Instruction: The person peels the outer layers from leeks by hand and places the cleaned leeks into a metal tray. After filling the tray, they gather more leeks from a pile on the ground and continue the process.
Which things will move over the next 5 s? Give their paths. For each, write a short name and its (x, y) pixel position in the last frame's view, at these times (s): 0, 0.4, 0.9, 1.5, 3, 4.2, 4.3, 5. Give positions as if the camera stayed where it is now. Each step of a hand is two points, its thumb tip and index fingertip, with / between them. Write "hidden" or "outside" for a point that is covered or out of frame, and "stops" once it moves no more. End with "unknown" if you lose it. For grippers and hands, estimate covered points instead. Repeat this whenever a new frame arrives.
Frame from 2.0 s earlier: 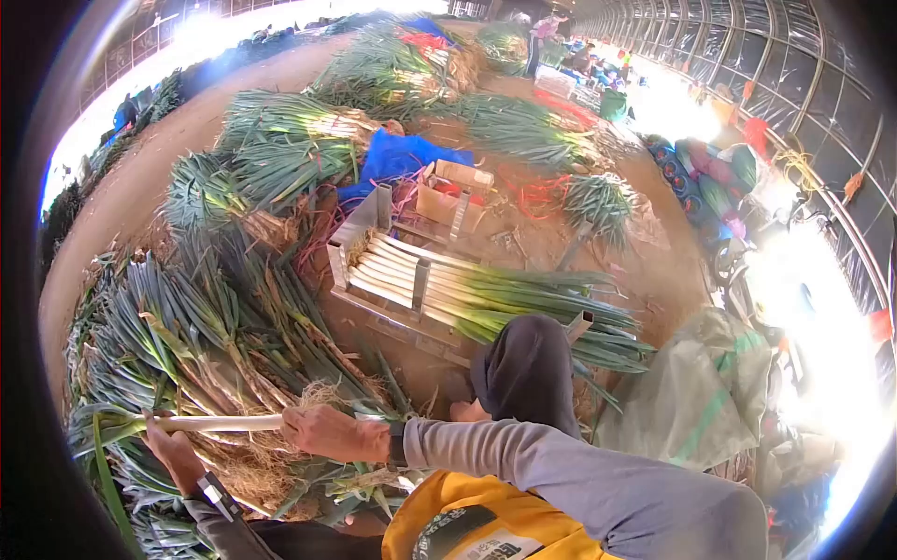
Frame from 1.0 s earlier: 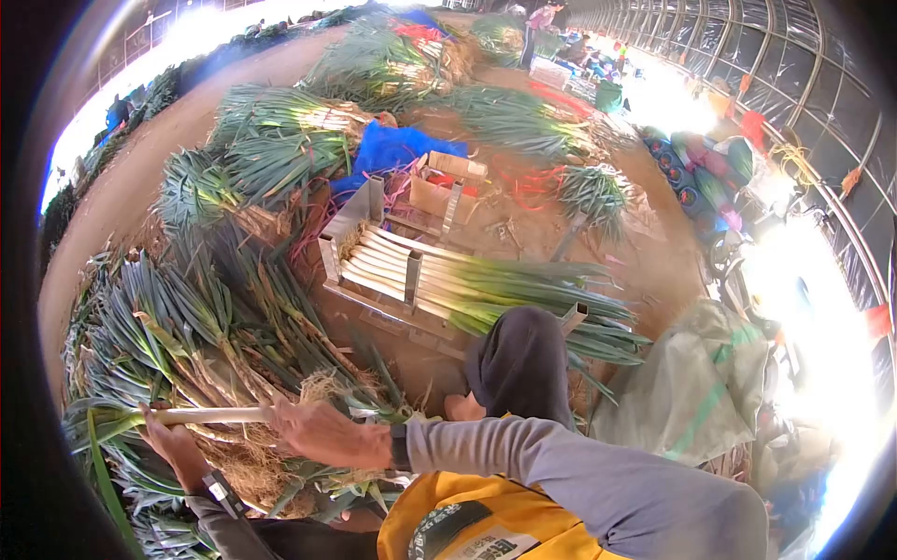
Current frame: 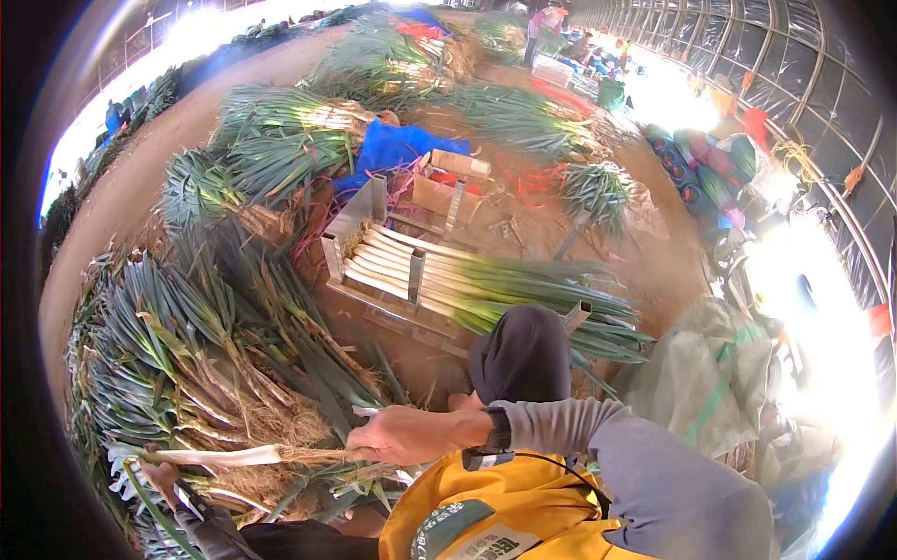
leek with white stalk and green leaves: (165, 456) (157, 440) (202, 371) (230, 344) (259, 339) (258, 367) (254, 364) (253, 357)
left hand: (156, 464)/(148, 454) (151, 444)/(139, 430) (181, 404)/(184, 392) (216, 371)/(235, 362) (220, 380)/(218, 371) (225, 393)/(239, 376) (226, 394)/(236, 376) (238, 390)/(245, 371)
right hand: (362, 462)/(365, 454) (350, 416)/(336, 411) (245, 383)/(255, 384) (242, 341)/(236, 333) (270, 336)/(264, 323) (286, 361)/(262, 340) (276, 355)/(258, 334) (280, 328)/(274, 317)

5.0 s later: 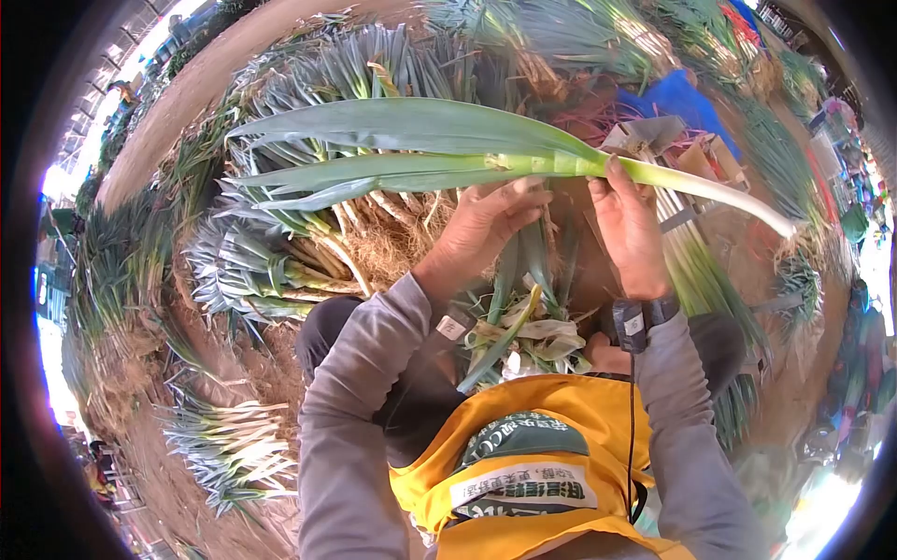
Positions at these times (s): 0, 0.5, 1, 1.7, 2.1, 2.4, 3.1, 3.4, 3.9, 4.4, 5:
leek with white stalk and green leaves: (561, 165) (559, 156) (561, 161) (573, 175) (670, 142) (821, 167) (729, 243) (708, 238) (705, 234) (701, 230) (695, 229)
left hand: (516, 178)/(525, 169) (475, 157)/(493, 161) (475, 171)/(484, 164) (471, 167)/(480, 165) (537, 257)/(545, 260) (486, 350)/(485, 347) (640, 194)/(642, 187) (678, 199)/(682, 189) (675, 195)/(677, 187) (671, 196)/(675, 189) (667, 195)/(669, 186)
right hand: (617, 166)/(617, 153) (616, 163)/(618, 156) (601, 165)/(595, 161) (604, 177)/(601, 171) (691, 152)/(696, 148) (829, 163)/(839, 164) (735, 258)/(736, 250) (715, 247)/(715, 234) (708, 243)/(709, 237) (706, 241)/(706, 233) (702, 254)/(702, 244)

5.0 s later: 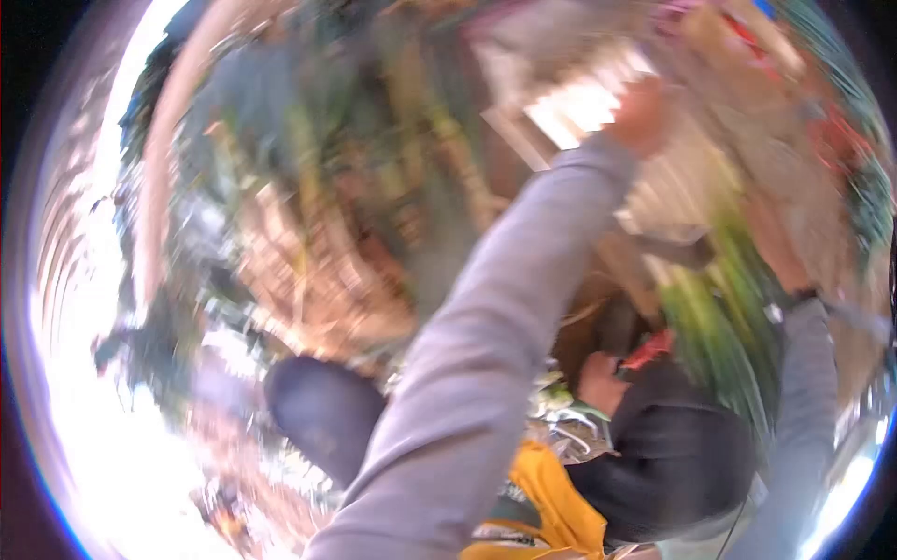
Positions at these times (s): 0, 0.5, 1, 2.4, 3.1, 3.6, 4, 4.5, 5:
unpeeled leek with roots: hidden hidden (181, 347) (223, 251) (151, 320) (251, 280) stops
thick leek with green leaves: hidden hidden hidden (193, 284) (193, 284) (193, 284) (197, 256) (189, 350) (190, 473)
left hand: (667, 113)/(667, 94) (435, 412)/(445, 384) (365, 464)/(365, 453) (362, 483)/(361, 472) (280, 478)/(272, 465) (281, 500)/(267, 491) (274, 475)/(260, 454) (222, 449)/(199, 427) (183, 338)/(198, 331)
right hand: (744, 207)/(744, 186) (831, 163)/(828, 130) (236, 377)/(231, 341) (265, 313)/(277, 289) (184, 417)/(195, 380) (273, 329)/(277, 312) (273, 264)/(270, 252) (277, 347)/(283, 333) (307, 525)/(299, 503)

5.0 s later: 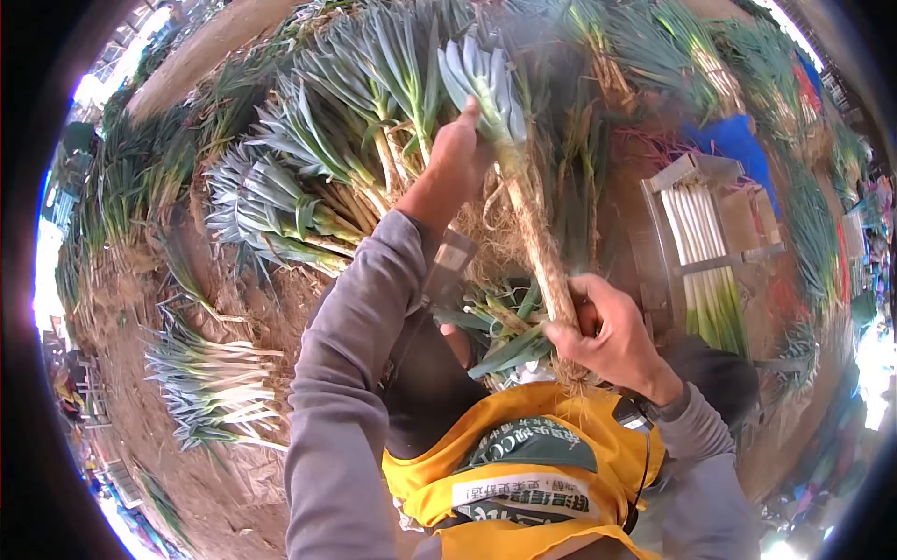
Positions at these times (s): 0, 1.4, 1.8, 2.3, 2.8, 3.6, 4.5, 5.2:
thick leek with green leaves: (512, 157) (462, 150) (431, 138) (466, 127) (480, 148) (447, 130) (466, 132) (475, 155)
left hand: (469, 98)/(498, 112) (425, 58)/(445, 55) (379, 55)/(398, 50) (444, 69)/(463, 68) (444, 73)/(470, 68) (405, 56)/(420, 52) (427, 65)/(443, 66) (412, 69)/(456, 70)
right hand: (548, 336)/(558, 302) (550, 335)/(554, 329) (572, 326)/(575, 318) (471, 157)/(478, 130) (482, 135)/(482, 122) (549, 189)/(547, 176) (488, 152)/(484, 150) (491, 155)/(491, 158)

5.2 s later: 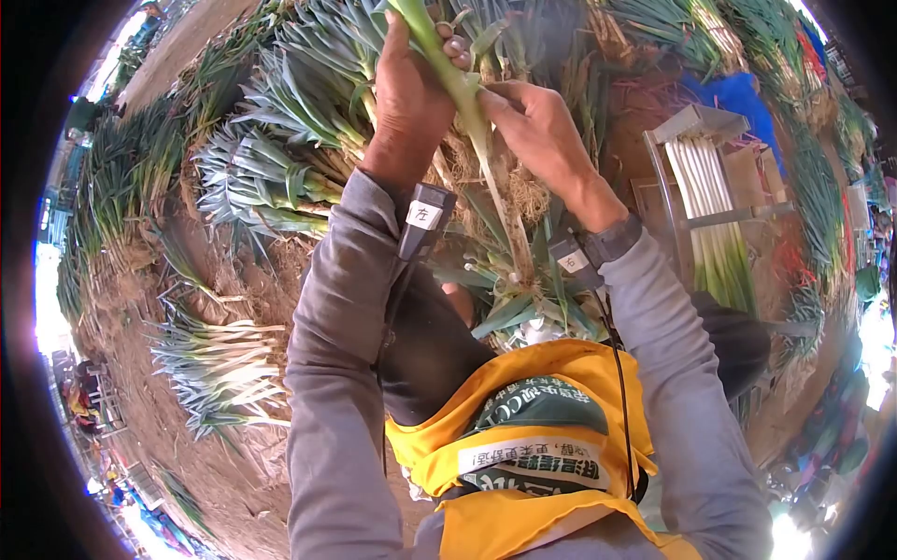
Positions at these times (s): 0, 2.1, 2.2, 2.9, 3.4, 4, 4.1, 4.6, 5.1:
thick leek with green leaves: (464, 95) (368, 99) (365, 88) (488, 83) (509, 76) (504, 60) (504, 59) (509, 63) (441, 92)
left hand: (390, 15)/(440, 13) (284, 51)/(312, 53) (288, 47)/(317, 46) (457, 19)/(465, 13) (498, 73)/(497, 75) (492, 44)/(507, 43) (490, 40)/(504, 37) (502, 52)/(505, 43) (429, 44)/(430, 38)
right hand: (483, 96)/(483, 101) (532, 237)/(533, 233) (541, 246)/(545, 241) (494, 97)/(502, 60) (521, 96)/(522, 78) (507, 75)/(506, 61) (507, 71)/(506, 59) (501, 68)/(507, 56) (531, 79)/(540, 83)

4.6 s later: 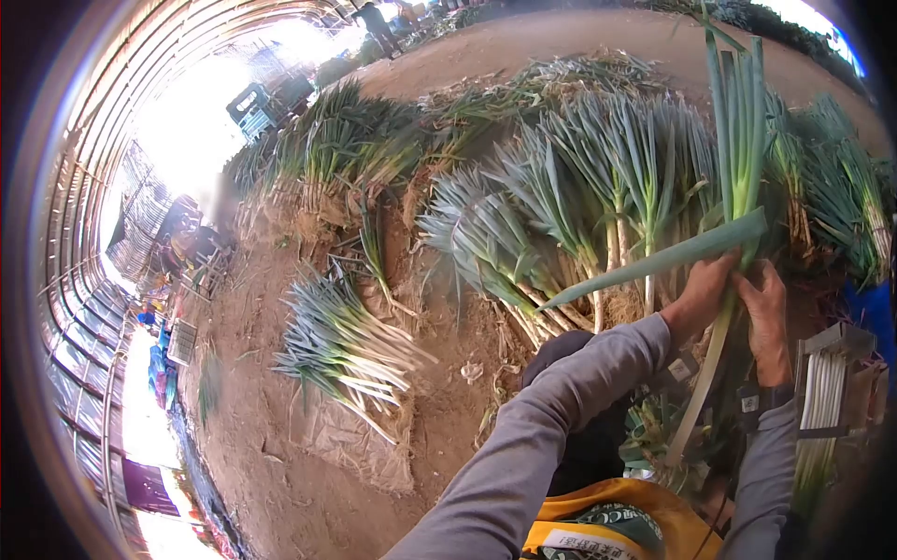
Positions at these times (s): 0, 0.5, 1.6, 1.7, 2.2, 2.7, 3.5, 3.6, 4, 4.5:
thick leek with green leaves: (739, 269) (690, 270) (667, 229) (679, 231) (701, 244) (717, 252) (660, 223) (646, 219) (612, 224) (629, 229)
left hand: (736, 256)/(738, 247) (696, 229)/(697, 224) (633, 171)/(648, 166) (650, 175)/(665, 173) (697, 201)/(697, 202) (721, 211)/(713, 198) (650, 163)/(637, 149) (630, 161)/(620, 150) (579, 169)/(562, 163) (601, 166)/(589, 158)
right hand: (736, 275)/(741, 265) (750, 292)/(752, 294) (715, 415)/(717, 409) (722, 367)/(725, 356) (711, 301)/(715, 300) (725, 321)/(728, 316) (703, 373)/(706, 371) (697, 389)/(700, 386) (728, 453)/(731, 451) (691, 453)/(699, 445)

